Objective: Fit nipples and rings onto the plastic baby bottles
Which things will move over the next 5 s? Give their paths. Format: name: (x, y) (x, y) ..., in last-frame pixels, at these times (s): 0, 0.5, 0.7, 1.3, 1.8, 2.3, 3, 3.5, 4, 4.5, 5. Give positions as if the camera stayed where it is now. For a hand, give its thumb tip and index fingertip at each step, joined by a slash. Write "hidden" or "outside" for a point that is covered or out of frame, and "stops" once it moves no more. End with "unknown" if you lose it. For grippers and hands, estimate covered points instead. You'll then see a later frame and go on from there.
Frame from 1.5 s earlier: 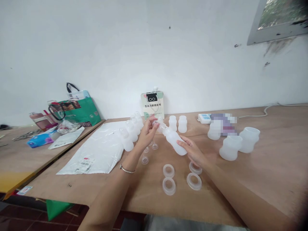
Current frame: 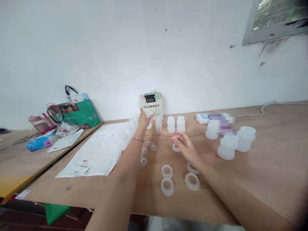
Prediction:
translucent screw ring: (177, 148) (177, 148) (177, 148) (173, 142) (172, 142) (172, 144) (170, 144) (168, 144) (169, 144) (170, 146) (166, 148)
clear silicone nipple: (154, 147) (154, 147) (154, 147) hidden hidden (168, 141) (170, 143) (168, 144) (169, 144) (170, 145) (167, 147)
left hand: (150, 119)/(142, 108) (152, 119)/(142, 111) (154, 114)/(148, 108) (156, 148)/(158, 148) (152, 147)/(154, 148) (168, 145)/(168, 140) (173, 153)/(171, 144) (171, 150)/(170, 143) (173, 148)/(170, 135) (175, 151)/(173, 141) (171, 152)/(172, 144)
right hand: (175, 139)/(174, 134) (175, 139)/(174, 136) (178, 138)/(177, 136) (173, 144)/(172, 140) (176, 141)/(171, 139) (175, 141)/(169, 140) (173, 142)/(168, 141) (172, 145)/(170, 142) (173, 148)/(172, 144) (173, 147)/(173, 144) (170, 144)/(170, 145)

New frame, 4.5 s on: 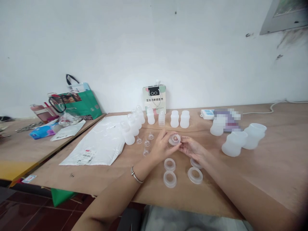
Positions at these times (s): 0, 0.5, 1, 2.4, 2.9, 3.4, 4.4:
frosted baby bottle: (185, 119) (185, 119) hidden (178, 137) (178, 137) (178, 139) (176, 139)
translucent screw ring: (175, 139) (170, 141) (170, 136) (167, 130) (168, 129) (167, 131) (166, 131)
clear silicone nipple: (175, 139) (171, 140) (170, 135) (164, 127) (165, 127) (164, 129) (163, 128)
left hand: (179, 144)/(178, 134) (175, 145)/(176, 137) (172, 139)/(171, 134) (170, 133)/(169, 123) (168, 131)/(167, 124) (170, 132)/(169, 130) (167, 131)/(167, 130)

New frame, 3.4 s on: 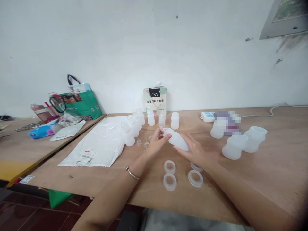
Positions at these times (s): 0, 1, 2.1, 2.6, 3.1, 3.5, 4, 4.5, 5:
frosted baby bottle: (178, 141) (176, 141) (180, 138) (180, 139) (180, 139) (181, 140) (187, 127) (189, 117) (188, 119)
translucent screw ring: (167, 133) (167, 133) (175, 129) (174, 129) (173, 130) (173, 132) (186, 117) (190, 111) (189, 113)
clear silicone nipple: (164, 131) (163, 130) (170, 125) (171, 124) (169, 126) (168, 128) (186, 112) (191, 108) hidden
clear bottle cap: (162, 117) (162, 117) (163, 115) (163, 118) (167, 125) (168, 127) (186, 113) (190, 109) (189, 109)
left hand: (170, 134)/(169, 132) (168, 133)/(167, 132) (167, 115)/(163, 111) (163, 118)/(160, 110) (168, 130)/(167, 119) (169, 131)/(167, 121) (158, 124)/(156, 115) (158, 127)/(159, 121) (155, 130)/(155, 131)
right hand: (177, 146)/(175, 134) (173, 149)/(177, 136) (178, 146)/(179, 139) (177, 145)/(179, 139) (177, 146)/(179, 137) (177, 145)/(175, 133) (185, 131)/(186, 124) (185, 122)/(192, 118) (187, 130)/(192, 128)

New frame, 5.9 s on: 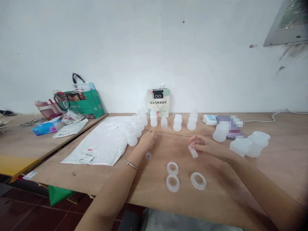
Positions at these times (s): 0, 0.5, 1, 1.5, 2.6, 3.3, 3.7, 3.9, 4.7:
frosted baby bottle: (178, 123) (178, 123) (178, 123) (178, 123) (178, 123) (178, 123) (177, 122) (177, 122) (182, 140)
translucent screw ring: (193, 151) (179, 140) (179, 142) (176, 138) (173, 138) (173, 140) (170, 140) (170, 139) (171, 134)
clear silicone nipple: (165, 136) (171, 135) (179, 139) (175, 138) (173, 138) (175, 139) (170, 139) (170, 138) (167, 132)
left hand: (155, 136)/(156, 133) (170, 136)/(171, 133) (178, 144)/(180, 140) (177, 144)/(177, 139) (177, 143)/(175, 134) (175, 146)/(174, 137) (173, 144)/(171, 138) (174, 144)/(170, 137) (171, 135)/(172, 131)
right hand: (192, 146)/(191, 144) (180, 137)/(177, 137) (179, 136)/(178, 137) (179, 142)/(177, 137) (178, 142)/(178, 143) (178, 138)/(178, 140) (176, 128)/(184, 122) (173, 127)/(180, 121) (182, 146)/(182, 136)

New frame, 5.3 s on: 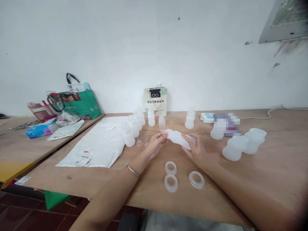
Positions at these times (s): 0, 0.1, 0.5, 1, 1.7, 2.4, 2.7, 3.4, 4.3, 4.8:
frosted baby bottle: (181, 139) (180, 139) (183, 143) (181, 141) (180, 144) (180, 143) (178, 142) (175, 144) (176, 141) (176, 141)
translucent screw ring: (169, 134) (169, 135) (171, 133) (169, 134) (168, 136) (168, 134) (169, 135) (171, 132) (176, 133) (176, 133)
clear silicone nipple: (165, 132) (165, 133) (168, 130) (165, 132) (164, 134) (164, 132) (165, 132) (170, 127) (176, 128) (175, 128)
clear bottle cap: (162, 119) (162, 119) (162, 119) (162, 119) (162, 119) (162, 119) (162, 119) (162, 119) (160, 109) (176, 128)
left hand: (168, 134)/(171, 135) (168, 134)/(171, 135) (170, 137)/(172, 130) (168, 135)/(170, 130) (169, 137)/(172, 132) (170, 137)/(171, 131) (172, 137)/(173, 133) (161, 126)/(166, 123) (164, 110)/(161, 105) (179, 133)/(180, 123)
right hand: (185, 146)/(181, 136) (185, 146)/(181, 136) (184, 139)/(178, 144) (179, 145)/(180, 137) (181, 141)/(178, 142) (181, 142)/(178, 141) (176, 149)/(176, 141) (174, 150)/(171, 142) (172, 149)/(173, 137) (172, 148)/(173, 138)

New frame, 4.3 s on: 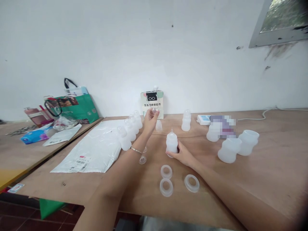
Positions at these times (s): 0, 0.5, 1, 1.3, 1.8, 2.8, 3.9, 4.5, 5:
frosted baby bottle: (172, 144) (172, 145) (172, 146) (172, 145) (174, 122) stops
translucent screw ring: (172, 137) (171, 136) (172, 138) (172, 136) (173, 115) stops
wide translucent screw ring: (192, 183) (192, 183) (192, 183) (192, 183) (192, 183) (191, 184) (172, 144) (171, 143) (169, 147)
clear silicone nipple: hidden hidden hidden (143, 149) (143, 149) (143, 149) (169, 138) (170, 144) (169, 147)
clear bottle cap: (155, 112) (170, 132) (172, 135) (172, 134) (173, 112) stops
left hand: (159, 114)/(156, 109) (173, 137)/(175, 126) (174, 139)/(175, 128) (175, 144)/(174, 127) (178, 120)/(170, 107) (154, 136)/(153, 136) (168, 143)/(170, 140) (172, 150)/(173, 144) (173, 154)/(171, 142)
right hand: (167, 152)/(169, 141) (168, 152)/(169, 141) (167, 151)/(169, 141) (168, 151)/(169, 142) (171, 148)/(178, 137) (195, 187)/(189, 168) (174, 142)/(170, 141) (174, 144)/(169, 143) (171, 150)/(170, 148)

